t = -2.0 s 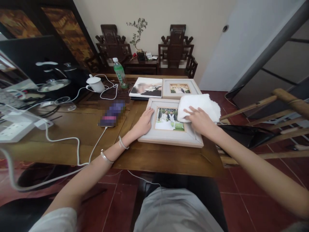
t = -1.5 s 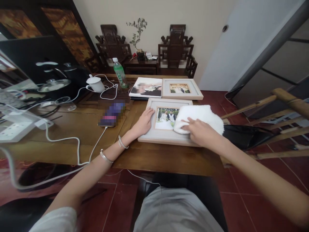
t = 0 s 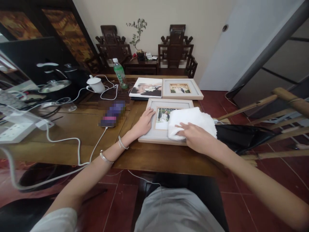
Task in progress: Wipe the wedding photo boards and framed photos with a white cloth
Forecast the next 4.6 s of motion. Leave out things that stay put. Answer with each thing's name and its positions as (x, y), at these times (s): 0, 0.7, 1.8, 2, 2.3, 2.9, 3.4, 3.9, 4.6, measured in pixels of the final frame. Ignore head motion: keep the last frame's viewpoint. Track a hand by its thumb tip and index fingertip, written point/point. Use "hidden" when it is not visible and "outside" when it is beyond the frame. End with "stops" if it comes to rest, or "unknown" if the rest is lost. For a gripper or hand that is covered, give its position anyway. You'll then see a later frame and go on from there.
white cloth: (192, 124) (185, 114) (188, 124) (188, 117) (187, 122) (187, 118) (186, 123) (186, 119) (186, 122)
right hand: (189, 137)/(175, 135) (183, 128)/(170, 125) (187, 138)/(172, 135) (187, 130)/(173, 127) (185, 135)/(172, 132) (184, 132)/(172, 128) (184, 138)/(170, 133) (183, 133)/(171, 129) (183, 136)/(170, 132)

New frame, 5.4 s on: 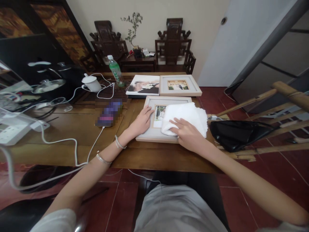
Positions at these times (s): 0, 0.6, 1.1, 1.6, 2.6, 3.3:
white cloth: (184, 119) (185, 118) (184, 119) (173, 116) (167, 119) (188, 107)
left hand: (148, 119)/(155, 111) (148, 119)/(155, 111) (148, 119)/(154, 111) (149, 118)/(155, 111) (151, 112)/(153, 106) (150, 115)/(151, 106)
right hand: (181, 134)/(169, 130) (182, 133)/(169, 129) (182, 134)/(169, 130) (170, 129)/(158, 128) (169, 132)/(154, 135) (186, 119)/(173, 115)

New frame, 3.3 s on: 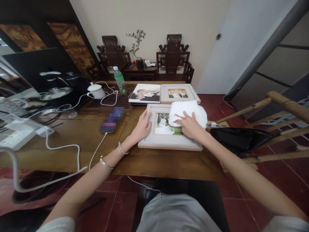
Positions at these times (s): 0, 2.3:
white cloth: (188, 114) (177, 151)
framed garden wedding photo: (170, 125) (176, 92)
left hand: (151, 122)/(152, 113) (161, 89)/(158, 91)
right hand: (186, 126)/(173, 122) (194, 94)/(196, 97)

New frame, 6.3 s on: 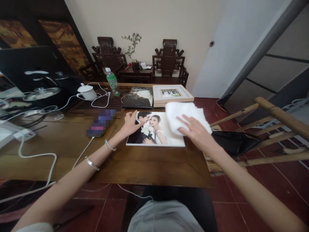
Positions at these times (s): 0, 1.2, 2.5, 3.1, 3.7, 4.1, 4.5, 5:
white cloth: (187, 118) (179, 134) (175, 112) (180, 143) (178, 116) (177, 142) (171, 114) (172, 138)
left hand: (145, 124)/(138, 113) (148, 128)/(148, 118) stops
right hand: (187, 131)/(177, 130) (186, 148)/(170, 146) (179, 121)/(166, 117) (186, 160)/(171, 160) (180, 126)/(168, 121) (181, 160)/(166, 159) (172, 123)/(160, 120) (174, 153)/(158, 150)

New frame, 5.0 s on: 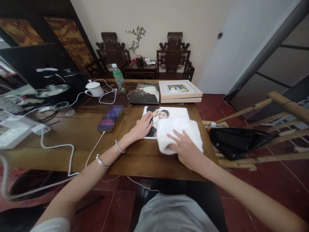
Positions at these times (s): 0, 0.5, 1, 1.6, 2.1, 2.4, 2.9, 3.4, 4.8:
white cloth: (179, 134) (173, 110) (175, 132) (172, 112) (177, 133) (176, 115) (169, 134) (166, 109) (184, 114)
left hand: (153, 123)/(155, 115) (153, 123)/(154, 115) (153, 122)/(154, 115) (152, 122)/(154, 115) (153, 122)/(154, 115) (153, 121)/(154, 114) (149, 115)/(152, 110) (154, 124)/(156, 116) (154, 124)/(155, 117)
right hand: (182, 149)/(167, 145) (170, 121)/(161, 117) (176, 146)/(163, 144) (171, 123)/(160, 118) (182, 147)/(168, 147) (171, 128)/(163, 123) (169, 150)/(158, 150) (159, 113)/(154, 114) (180, 123)/(173, 121)

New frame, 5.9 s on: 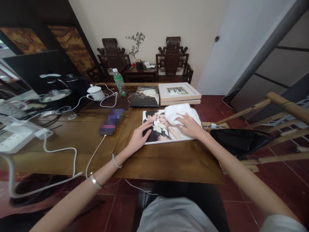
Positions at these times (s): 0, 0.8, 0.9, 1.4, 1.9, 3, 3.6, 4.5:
white cloth: (182, 115) (182, 117) (182, 115) (182, 124) (183, 127) (183, 138) (183, 113) (180, 111)
left hand: (152, 129)/(155, 124) (152, 129)/(154, 121) (151, 129)/(154, 121) (152, 129)/(153, 121) (152, 128)/(152, 119) stops
right hand: (180, 124)/(173, 122) (180, 128)/(173, 125) (180, 125)/(173, 123) (181, 135)/(174, 133) (182, 141)/(174, 139) (185, 154)/(175, 154) (180, 124)/(174, 121) (177, 117)/(172, 115)

